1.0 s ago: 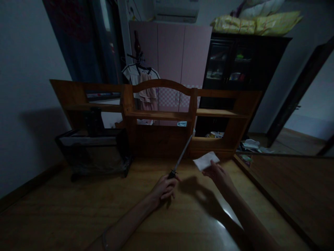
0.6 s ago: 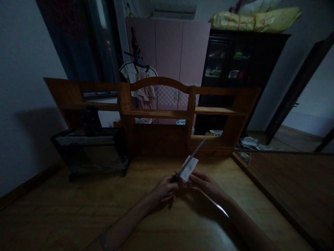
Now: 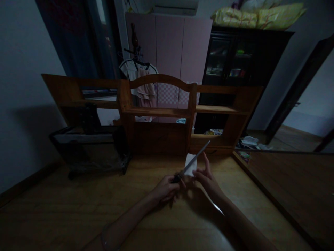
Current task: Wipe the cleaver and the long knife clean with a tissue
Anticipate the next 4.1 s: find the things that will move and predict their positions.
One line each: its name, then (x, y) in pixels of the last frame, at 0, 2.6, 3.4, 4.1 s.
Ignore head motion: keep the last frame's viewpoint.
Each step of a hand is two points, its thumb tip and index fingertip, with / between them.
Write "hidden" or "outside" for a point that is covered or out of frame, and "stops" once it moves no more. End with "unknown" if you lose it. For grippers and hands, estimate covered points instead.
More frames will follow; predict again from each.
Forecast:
long thin knife with black handle: (188, 166) (177, 156) (168, 170) (159, 171)
white tissue: (191, 165) hidden (172, 186) (161, 196)
left hand: (181, 186)/(185, 185) (174, 179)/(174, 183) (165, 160)/(173, 160) (159, 158)/(158, 165)

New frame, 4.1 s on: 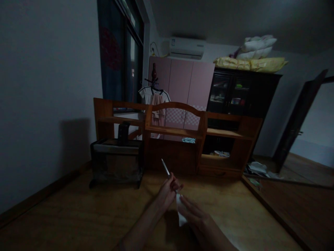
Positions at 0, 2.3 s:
long thin knife with black handle: (174, 186) (168, 193)
white tissue: (181, 211) (179, 204)
left hand: (174, 174)/(173, 180) (169, 177)/(164, 187)
right hand: (188, 221)/(178, 206) (183, 206)/(176, 192)

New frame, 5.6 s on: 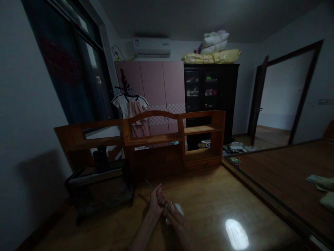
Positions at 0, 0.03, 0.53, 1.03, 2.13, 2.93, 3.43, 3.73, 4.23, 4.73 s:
long thin knife with black handle: (162, 201) (162, 201) (164, 203) (165, 203) (166, 206) stops
white tissue: (175, 212) (176, 212) (178, 216) (184, 210) (185, 211) (178, 214) (189, 229) (175, 212) (179, 230) (181, 212)
right hand: (174, 223)/(165, 209) (174, 223)/(165, 210) (175, 233)/(168, 228) (191, 214)/(184, 206) (191, 222)/(180, 212) (190, 228)/(178, 214) (196, 235)/(186, 225) (189, 237)/(177, 214) (192, 239)/(180, 231) (190, 220)/(183, 212)

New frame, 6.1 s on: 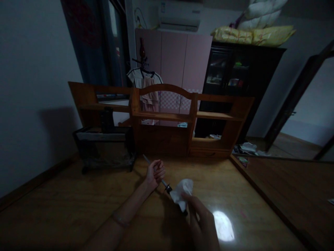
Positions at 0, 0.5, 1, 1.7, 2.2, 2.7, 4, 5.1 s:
white tissue: (182, 193) (168, 195) (169, 205) (168, 191) (181, 219) (165, 188) (170, 188) (170, 193)
left hand: (160, 160)/(159, 167) (161, 161)/(160, 167) (161, 162)/(163, 163) (160, 162)/(161, 164) (161, 164)/(159, 167) (164, 166)/(163, 167) (166, 164)/(169, 163) (163, 157)/(172, 163)
right hand: (190, 206)/(182, 197) (180, 208)/(169, 201) (180, 222)/(168, 214) (174, 204)/(167, 186) (189, 233)/(179, 214) (174, 211)/(165, 187) (180, 212)/(169, 185) (179, 209)/(167, 191)

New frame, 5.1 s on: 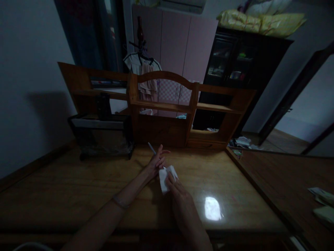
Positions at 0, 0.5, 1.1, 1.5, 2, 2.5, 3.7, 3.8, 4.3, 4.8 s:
white tissue: (168, 179) (175, 195) (170, 185) (178, 200) (184, 199) (169, 182) (183, 185) (175, 184) (177, 190) (182, 187)
left hand: (161, 147)/(170, 153) (162, 147)/(170, 154) (164, 152)/(169, 154) (164, 152)/(169, 154) (164, 152)/(169, 153) (164, 152)/(169, 154) (160, 154)/(166, 151) (159, 152)/(165, 150) (157, 148)/(163, 151) (158, 151)/(162, 152)
right hand: (176, 193)/(165, 177) (186, 209)/(176, 195) (176, 205)/(165, 188) (189, 215)/(177, 207) (196, 210)/(187, 200) (177, 200)/(168, 180) (192, 203)/(183, 194) (184, 205)/(175, 191) (185, 211)/(176, 191) (191, 203)/(184, 186)

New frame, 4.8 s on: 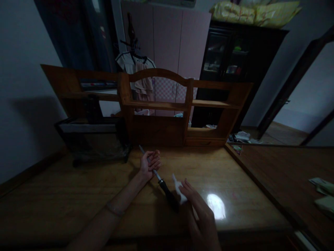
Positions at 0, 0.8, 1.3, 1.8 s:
white tissue: (180, 190) (172, 207) (164, 182) (162, 203)
right hand: (190, 207)/(181, 189) (182, 226)/(171, 208) (174, 198)/(172, 187) (170, 204)/(165, 203)

